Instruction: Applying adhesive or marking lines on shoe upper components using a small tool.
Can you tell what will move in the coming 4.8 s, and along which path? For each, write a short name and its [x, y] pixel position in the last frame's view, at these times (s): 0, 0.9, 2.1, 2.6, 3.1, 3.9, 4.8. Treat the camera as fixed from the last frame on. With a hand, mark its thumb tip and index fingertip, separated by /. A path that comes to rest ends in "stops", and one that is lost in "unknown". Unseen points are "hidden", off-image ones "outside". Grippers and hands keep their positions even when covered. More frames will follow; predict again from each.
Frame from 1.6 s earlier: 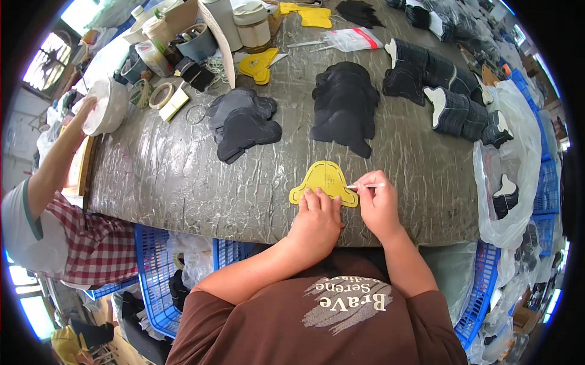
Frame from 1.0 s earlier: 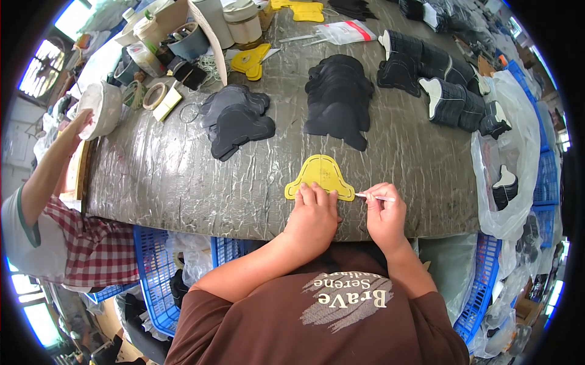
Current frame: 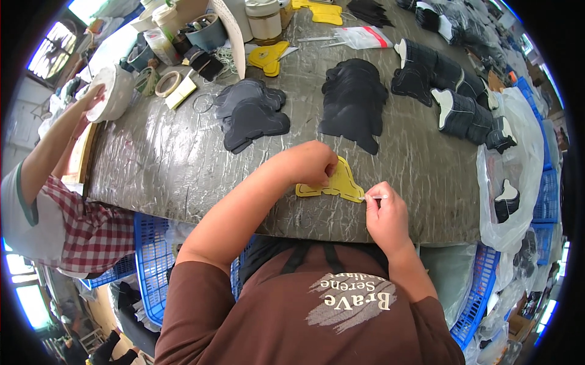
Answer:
yellow slotted template: [335, 181] [338, 177] [333, 181] [333, 181] [335, 182] [267, 120] [325, 186]
thin white marking pen: [373, 197] [321, 193] [355, 185] [354, 187] [370, 195] [372, 153] [350, 198]
black shoe upper piece: hidden hidden hidden hidden hidden [280, 138] [258, 127]
black shoe upper piece: [352, 127] [352, 127] [352, 127] [352, 127] [352, 127] [348, 141] hidden
left hand: [320, 181]/[324, 175] [322, 184]/[324, 177] [320, 185]/[322, 178] [321, 186]/[321, 179] [320, 185]/[320, 178] [255, 118]/[243, 115] [303, 210]/[304, 196]
right hand: [367, 196]/[373, 197] [312, 194]/[320, 195] [343, 186]/[349, 185] [344, 188]/[351, 188] [362, 195]/[367, 195] [361, 166]/[370, 153] [341, 212]/[349, 193]

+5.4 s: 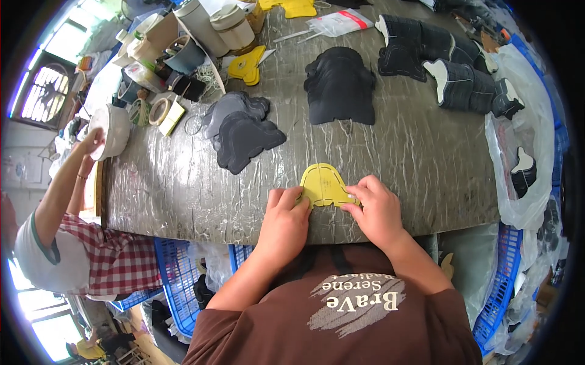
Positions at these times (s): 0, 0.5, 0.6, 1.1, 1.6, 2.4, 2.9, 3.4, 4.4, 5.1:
yellow slotted template: [324, 186] [322, 186] [322, 185] [322, 185] [323, 185] [310, 187] [317, 188] [323, 185] stops
thin white marking pen: [352, 196] [353, 197] [353, 197] [351, 196] [352, 196] [312, 185] [316, 169] [330, 150] [338, 152] [360, 175]
left hand: [307, 211]/[308, 201] [322, 225]/[331, 198] [320, 226]/[327, 200] [306, 223]/[315, 208] [331, 231]/[329, 204] [348, 239]/[332, 205] [349, 238]/[334, 200] stops
right hand: [345, 210]/[349, 192] [346, 208]/[349, 191] [346, 209]/[350, 191] [345, 210]/[349, 191] [346, 208]/[349, 191] [308, 190]/[307, 187] [310, 172]/[315, 169] [323, 151]/[326, 151] [329, 156]/[336, 155] [353, 175]/[355, 175]

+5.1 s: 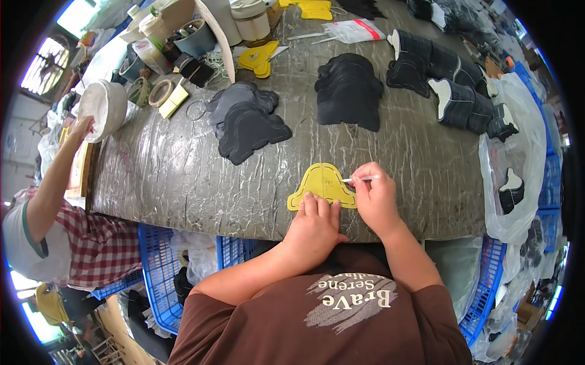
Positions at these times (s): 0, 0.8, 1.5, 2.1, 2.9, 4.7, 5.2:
yellow slotted template: [322, 184] [323, 185] [322, 185] [326, 187] [323, 189] [323, 185] [249, 134]
thin white marking pen: [361, 179] [366, 195] [372, 211] [322, 204] [330, 199] [474, 320] hidden
left hand: [341, 239]/[333, 203] [339, 239]/[333, 203] [338, 234]/[332, 205] [319, 192]/[320, 181] [320, 192]/[319, 181] [325, 181]/[326, 153] [227, 131]/[229, 135]
right hand: [354, 178]/[357, 178] [360, 193]/[364, 194] [365, 210]/[371, 209] [313, 207]/[322, 204] [319, 203]/[328, 200] [453, 364]/outside unknown

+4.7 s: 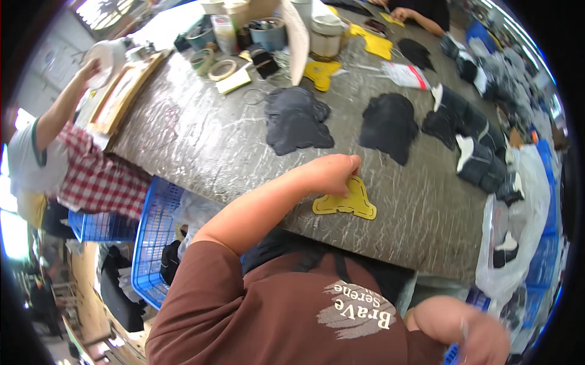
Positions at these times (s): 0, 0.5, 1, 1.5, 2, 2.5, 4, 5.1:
yellow slotted template: [346, 199] [303, 132] [280, 170] [237, 168] [261, 170] [355, 215] [350, 211] [345, 210]
thin white marking pen: [464, 330] hidden hidden hidden [387, 205] [371, 229] [392, 212] [365, 190]
stack of black shoe upper pieces: [389, 126] [389, 126] [389, 126] [382, 144] stops
left hand: [349, 196]/[357, 172] [285, 121]/[285, 126] [263, 155]/[274, 152] [239, 157]/[252, 148] [252, 154]/[261, 146] [344, 202]/[345, 189] [346, 260]/[356, 226] [349, 255]/[353, 225]

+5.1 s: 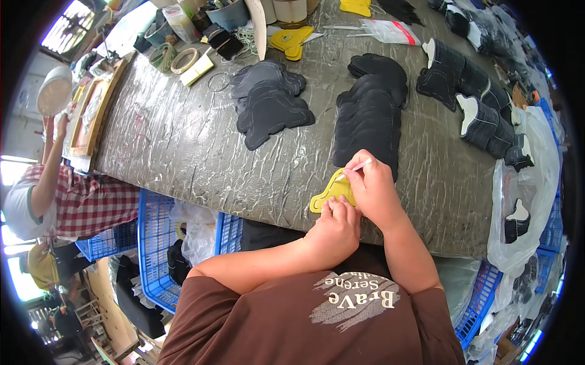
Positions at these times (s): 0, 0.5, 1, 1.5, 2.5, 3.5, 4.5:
yellow slotted template: [338, 190] [340, 189] [344, 188] [345, 189] [346, 189] stops
thin white marking pen: [355, 169] [358, 166] [369, 163] [375, 164] [397, 213] [361, 214] [359, 207]
left hand: [348, 239]/[348, 206] [348, 238]/[351, 206] [346, 226]/[354, 206] [348, 239]/[353, 205] [344, 232]/[352, 206] [340, 195]/[341, 187] [342, 197]/[342, 187]
right hand: [344, 171]/[351, 170] [345, 167]/[353, 168] [360, 161]/[367, 163] [366, 163]/[371, 166] [386, 208]/[390, 211] [350, 215]/[359, 214] [345, 207]/[353, 208]

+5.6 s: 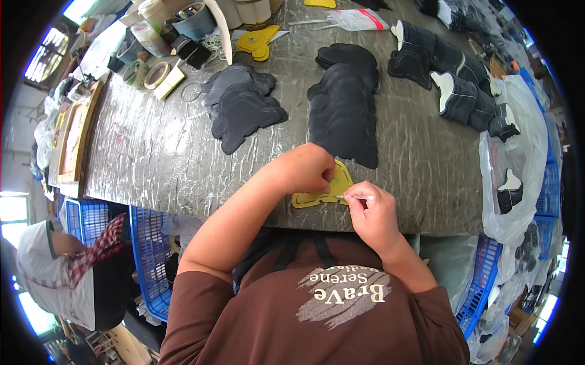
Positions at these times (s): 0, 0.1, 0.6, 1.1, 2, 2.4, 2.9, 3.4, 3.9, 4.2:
yellow slotted template: [333, 185] [333, 185] [334, 186] [314, 170] [326, 183] [326, 182] [326, 182] [325, 180] [312, 179] [308, 182]
thin white marking pen: [357, 197] [360, 198] [380, 197] [370, 152] [353, 192] [353, 192] [353, 193] [353, 193] [329, 172] [317, 178]
black shoe upper piece: hidden hidden hidden [300, 199] [246, 118] stops
left hand: [322, 190]/[322, 181] [322, 190]/[322, 181] [322, 189]/[321, 172] [299, 171]/[293, 144] [307, 196]/[304, 174] [303, 208]/[306, 193] [303, 206]/[305, 195] [323, 222]/[325, 197] [330, 234]/[323, 200] [330, 232]/[324, 200]
right hand: [347, 195]/[351, 196] [349, 196]/[353, 197] [375, 196]/[380, 195] [363, 167]/[372, 155] [344, 208]/[353, 191] [345, 208]/[353, 191] [344, 208]/[353, 192] [346, 206]/[353, 193] [321, 175]/[323, 177] [311, 183]/[311, 180]

